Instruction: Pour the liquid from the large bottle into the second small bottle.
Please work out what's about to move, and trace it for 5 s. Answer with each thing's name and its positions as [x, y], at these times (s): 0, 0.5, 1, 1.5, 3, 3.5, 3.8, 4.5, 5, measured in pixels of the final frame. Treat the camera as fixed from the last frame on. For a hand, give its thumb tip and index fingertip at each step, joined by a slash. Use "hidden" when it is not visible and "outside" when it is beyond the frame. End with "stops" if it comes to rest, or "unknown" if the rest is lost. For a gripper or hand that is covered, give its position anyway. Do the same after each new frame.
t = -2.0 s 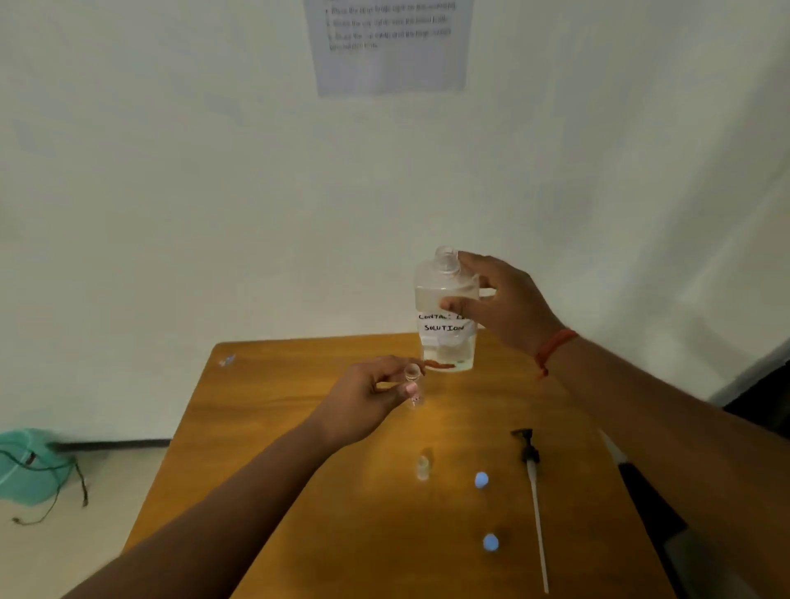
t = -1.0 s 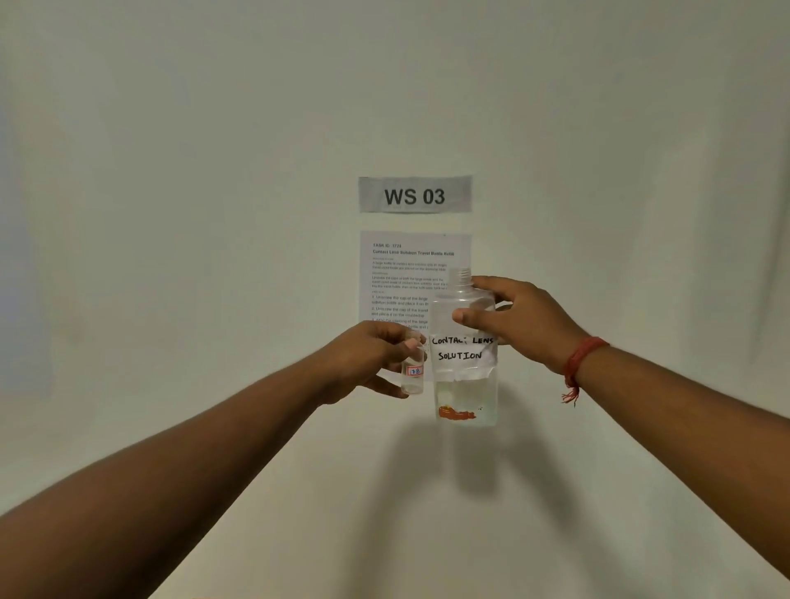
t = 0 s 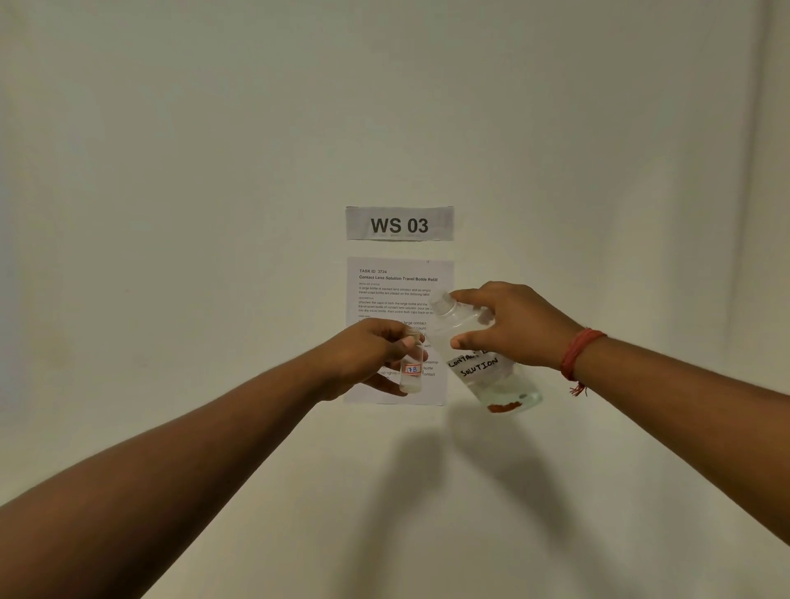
large clear contact lens solution bottle: [483, 354] [488, 343] [479, 342] [472, 331] [468, 319] [465, 320] [464, 321] stops
right hand: [451, 340]/[450, 288] [453, 341]/[437, 291] [456, 341]/[436, 294] [463, 340]/[439, 293] [465, 339]/[433, 296] [466, 338]/[431, 298] [463, 339]/[427, 299] stops

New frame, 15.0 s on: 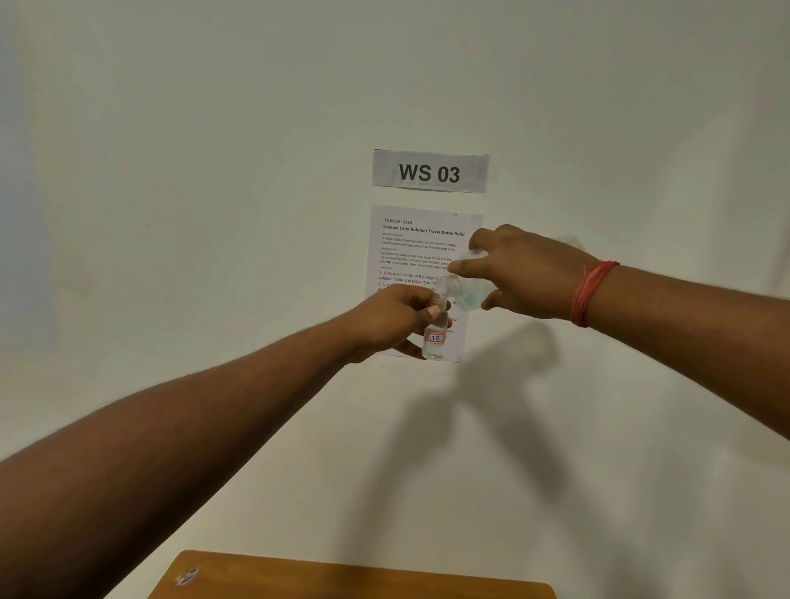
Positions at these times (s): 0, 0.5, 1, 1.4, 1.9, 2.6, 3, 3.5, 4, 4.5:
large clear contact lens solution bottle: [480, 287] [479, 287] [478, 290] [481, 308] [481, 386] outside outside outside outside outside
small clear bottle: [434, 332] [435, 333] [434, 336] [434, 346] [428, 392] outside outside outside stops
left hand: [434, 310]/[445, 312] [433, 310]/[445, 313] [432, 313]/[446, 318] [432, 324]/[443, 324] [426, 371]/[436, 365] outside outside outside outside outside
right hand: [481, 304]/[445, 259] [482, 304]/[446, 260] [483, 306]/[447, 265] [478, 324]/[451, 277] [469, 376]/[470, 332] outside/[434, 548] outside/[417, 597] outside outside outside

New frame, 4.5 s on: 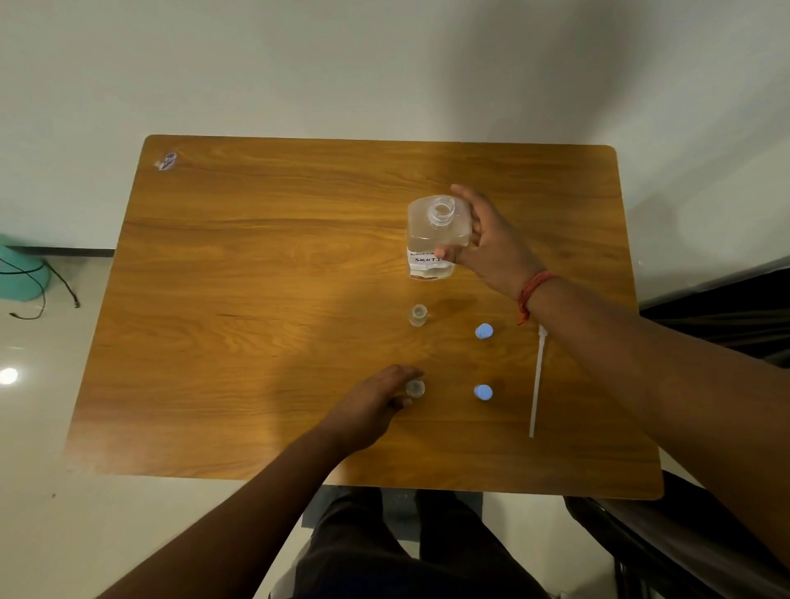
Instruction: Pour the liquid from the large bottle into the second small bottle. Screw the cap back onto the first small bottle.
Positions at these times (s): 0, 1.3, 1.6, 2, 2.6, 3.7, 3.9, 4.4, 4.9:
small clear bottle: [418, 315] [418, 315] [417, 316] [419, 315] [432, 297] hidden hidden hidden hidden
small blue cap: [484, 331] [484, 331] [481, 337] [482, 339] [492, 292] hidden hidden hidden hidden
left hand: [403, 398]/[420, 369] [403, 336]/[404, 299] [414, 327]/[419, 295] [418, 322]/[424, 299] [431, 296]/[440, 271] unknown
right hand: [434, 255]/[450, 192] [480, 340]/[480, 318] [484, 340]/[479, 333] [484, 340]/[478, 334] [488, 292]/[479, 284] unknown

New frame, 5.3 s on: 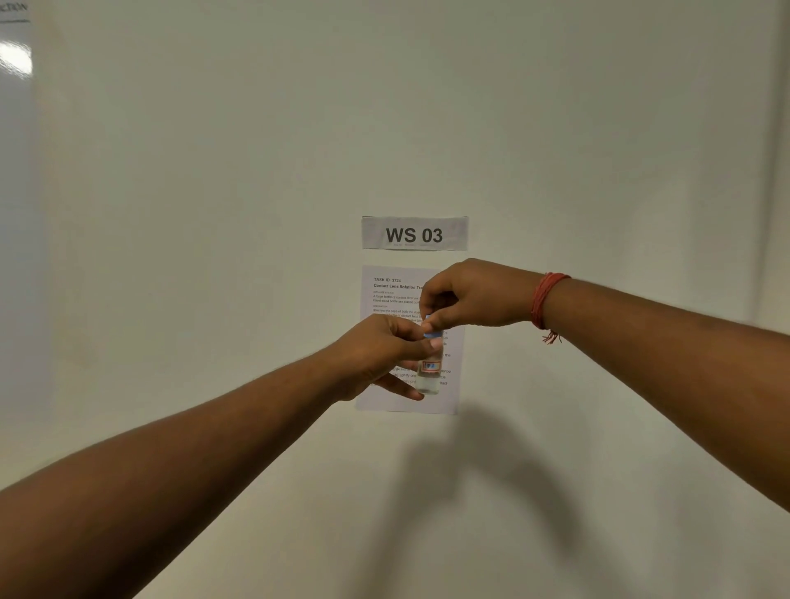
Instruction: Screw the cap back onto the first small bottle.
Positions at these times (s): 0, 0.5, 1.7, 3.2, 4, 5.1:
small clear bottle: [430, 363] [431, 364] [438, 367] [436, 368] [435, 372] [439, 380]
small blue cap: [433, 329] [435, 328] [439, 330] [438, 329] [437, 336] [441, 347]
left hand: [439, 346]/[440, 350] [439, 345]/[442, 353] [443, 350]/[446, 356] [440, 350]/[444, 358] [441, 354]/[446, 358] [445, 363]/[450, 365]
right hand: [420, 323]/[426, 319] [428, 313]/[420, 316] [419, 305]/[427, 316] [432, 310]/[416, 307] [428, 322]/[427, 327] [431, 334]/[433, 339]

